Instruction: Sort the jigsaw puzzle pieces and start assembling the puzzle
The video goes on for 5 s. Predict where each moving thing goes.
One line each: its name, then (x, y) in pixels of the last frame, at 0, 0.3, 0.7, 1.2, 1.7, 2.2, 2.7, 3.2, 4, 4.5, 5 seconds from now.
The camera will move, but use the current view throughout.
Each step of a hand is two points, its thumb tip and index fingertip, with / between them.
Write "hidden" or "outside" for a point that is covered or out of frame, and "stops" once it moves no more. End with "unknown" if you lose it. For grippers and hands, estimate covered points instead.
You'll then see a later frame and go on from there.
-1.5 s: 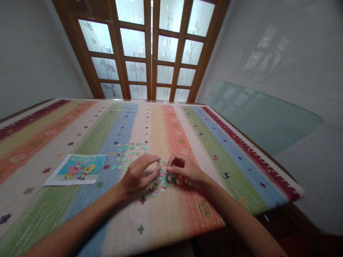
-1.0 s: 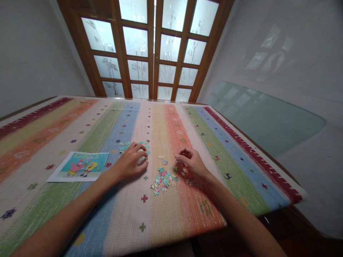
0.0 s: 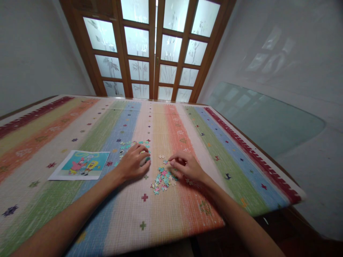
left hand: (150, 160)/(151, 160) (160, 170)/(162, 171) (159, 171)/(162, 172) (156, 177)/(165, 179) (164, 182)/(170, 180) (165, 184)/(166, 183) (164, 186)/(165, 183) (161, 182)/(165, 182) (155, 180)/(155, 182) (157, 187)/(158, 183) (158, 184)/(163, 182)
right hand: (170, 163)/(169, 164) (168, 173)/(164, 173) (174, 170)/(171, 171) (177, 176)/(166, 178) (174, 179)/(173, 180) (183, 174)/(177, 174) (186, 170)/(184, 170) (191, 168)/(186, 168) (180, 174)/(178, 174) (178, 172)/(178, 174) (176, 182)/(167, 189)

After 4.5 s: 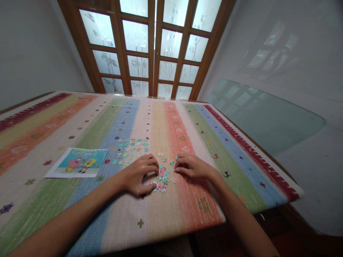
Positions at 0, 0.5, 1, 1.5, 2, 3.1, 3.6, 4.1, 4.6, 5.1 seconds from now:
turquoise jigsaw piece with dark spot: hidden hidden hidden hidden hidden hidden (175, 163) (166, 166) (164, 169) (160, 174)
left hand: (155, 185)/(157, 180) (157, 182)/(161, 180) (155, 173)/(158, 177) (148, 184)/(157, 177) (154, 180)/(158, 178) (157, 174)/(159, 176) (161, 170)/(166, 165) (165, 173)/(168, 167) (161, 172)/(167, 168) (157, 173)/(161, 174)
right hand: (176, 170)/(176, 172) (174, 180)/(165, 186) (178, 178)/(172, 182) (180, 170)/(174, 172) (192, 153)/(190, 155) (185, 157)/(184, 156) (176, 161)/(179, 160) (165, 170)/(171, 166) (163, 170)/(167, 166) (162, 176)/(164, 174)

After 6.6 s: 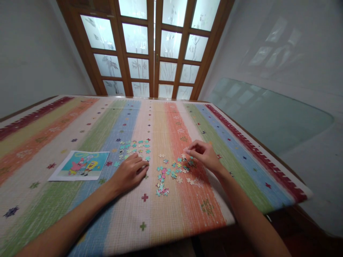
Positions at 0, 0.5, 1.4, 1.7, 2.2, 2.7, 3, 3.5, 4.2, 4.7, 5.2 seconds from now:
jigsaw piece with black patch: hidden hidden hidden hidden (187, 159) (163, 173) (158, 171) (149, 140) (154, 142) (151, 141) (151, 141)
left hand: (148, 167)/(149, 168) (149, 168)/(151, 169) (153, 173)/(154, 175) (152, 173)/(153, 176) (153, 173)/(155, 177) (163, 179)/(166, 169) (158, 175)/(160, 172) (148, 145)/(153, 137) (154, 146)/(157, 145) (162, 192)/(162, 160) (164, 160)/(165, 160)
right hand: (185, 151)/(190, 152) (188, 167)/(188, 167) (190, 162)/(184, 163) (190, 161)/(186, 162) (188, 162)/(186, 162) (162, 177)/(165, 171) (160, 173)/(163, 168) (175, 156)/(176, 154) (187, 150)/(187, 151) (189, 180)/(186, 158) (186, 173)/(182, 172)

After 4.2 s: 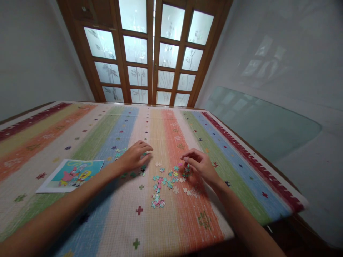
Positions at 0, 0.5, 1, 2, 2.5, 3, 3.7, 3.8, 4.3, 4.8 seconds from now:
pile of colorful jigsaw pieces: (168, 182) (168, 182) (168, 183) (175, 183) (179, 182) (166, 188) (166, 187) (169, 185) (174, 178) (178, 171)
left hand: (151, 155)/(154, 153) (157, 204)/(158, 169) (160, 169)/(162, 168) (171, 185)/(171, 185) (176, 187)/(175, 191) (154, 207)/(147, 197) (145, 183)/(140, 189) (143, 181)/(138, 189) (141, 182)/(137, 190) (141, 180)/(135, 189)
right hand: (184, 159)/(183, 159) (186, 190)/(183, 166) (183, 183)/(179, 182) (186, 191)/(186, 195) (189, 185)/(186, 184) (170, 203)/(170, 170) (154, 186)/(150, 172) (157, 182)/(153, 170) (156, 197)/(151, 173) (163, 177)/(156, 166)

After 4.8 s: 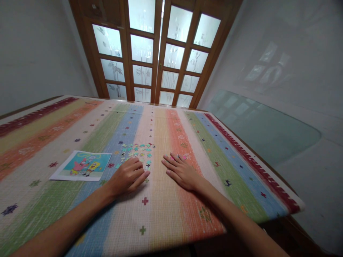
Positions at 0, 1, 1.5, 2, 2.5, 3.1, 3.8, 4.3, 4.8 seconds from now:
pile of colorful jigsaw pieces: (181, 168) (190, 160) (196, 158) (198, 157) (200, 156) (206, 156) stops
left hand: (148, 173)/(141, 181) (148, 175)/(141, 183) (148, 175)/(141, 184) (148, 176)/(141, 185) (148, 176)/(141, 186) (149, 178)/(141, 189) (150, 178)/(141, 188) (150, 180)/(143, 190) (154, 187)/(144, 197)
right hand: (167, 172)/(161, 162) (170, 163)/(167, 153) (186, 156)/(183, 148) (187, 156)/(185, 148) (190, 154)/(186, 146) (194, 150)/(192, 144) (194, 153)/(191, 147) stops

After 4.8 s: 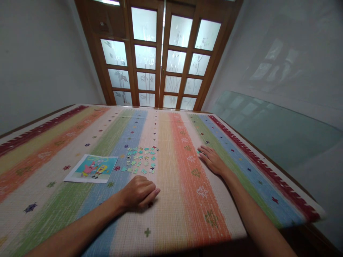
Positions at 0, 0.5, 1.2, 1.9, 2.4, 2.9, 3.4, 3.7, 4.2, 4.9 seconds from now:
left hand: (158, 190)/(149, 199) (158, 191)/(149, 201) (148, 173)/(141, 182) (126, 160)/(128, 160) (127, 163)/(128, 162) (129, 163)/(128, 164) (129, 163)/(128, 163) (130, 162)/(127, 162) (128, 163)/(126, 163) (130, 159)/(127, 159)
right hand: (201, 155)/(195, 151) (198, 157)/(195, 149) (196, 153)/(192, 145) (189, 159)/(187, 168) (189, 166)/(190, 173) (189, 167)/(190, 174) (188, 167)/(190, 175) (188, 168)/(188, 176) stops

